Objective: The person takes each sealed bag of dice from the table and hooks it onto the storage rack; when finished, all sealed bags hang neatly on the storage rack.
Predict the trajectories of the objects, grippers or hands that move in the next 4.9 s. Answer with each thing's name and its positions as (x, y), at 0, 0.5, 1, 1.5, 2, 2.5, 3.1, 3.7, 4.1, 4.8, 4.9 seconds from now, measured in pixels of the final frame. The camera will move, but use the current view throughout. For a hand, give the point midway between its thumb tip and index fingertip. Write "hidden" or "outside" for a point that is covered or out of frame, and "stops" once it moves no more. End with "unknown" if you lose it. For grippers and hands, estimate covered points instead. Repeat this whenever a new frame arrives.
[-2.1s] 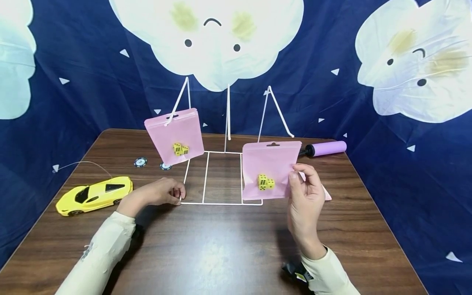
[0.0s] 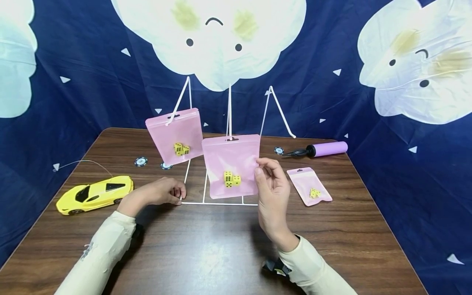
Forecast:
pink sealed bag of yellow dice: (232, 167) (231, 165) (228, 163) (228, 151) stops
right hand: (250, 165) (248, 163) (251, 160) (253, 161) (254, 164) (261, 168) (265, 170) (275, 174) (279, 174) (291, 173) (292, 173)

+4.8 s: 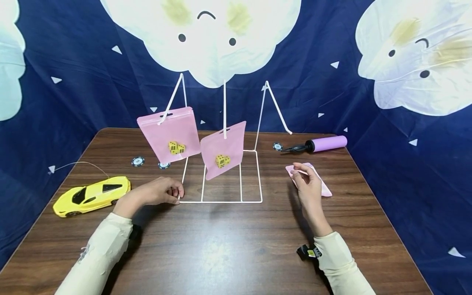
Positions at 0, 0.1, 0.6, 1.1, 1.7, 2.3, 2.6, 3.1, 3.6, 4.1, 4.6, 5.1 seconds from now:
right hand: (289, 170) (291, 169) (299, 170) (306, 171) (313, 174) (322, 179) (321, 182) (320, 182) (319, 184) (320, 183) (321, 180) (321, 177)

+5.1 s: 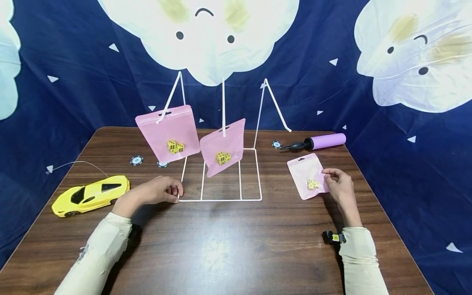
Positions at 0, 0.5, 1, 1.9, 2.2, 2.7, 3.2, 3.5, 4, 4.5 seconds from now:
pink sealed bag of yellow dice: (308, 176) (311, 169) (314, 160) (326, 151) (327, 150) (329, 149) (329, 150) (328, 150) (327, 151) (318, 153)
right hand: (321, 175) (324, 170) (328, 164) (340, 158) (341, 157) (342, 155) (342, 155) (341, 156) (340, 157) (332, 159)

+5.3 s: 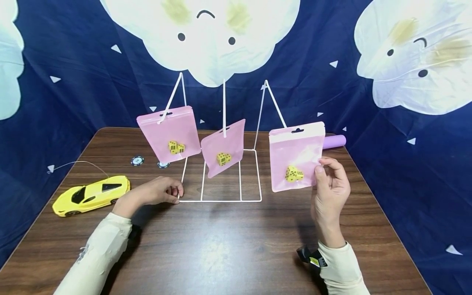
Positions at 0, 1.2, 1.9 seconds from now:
pink sealed bag of yellow dice: (296, 157) (276, 145) (276, 145)

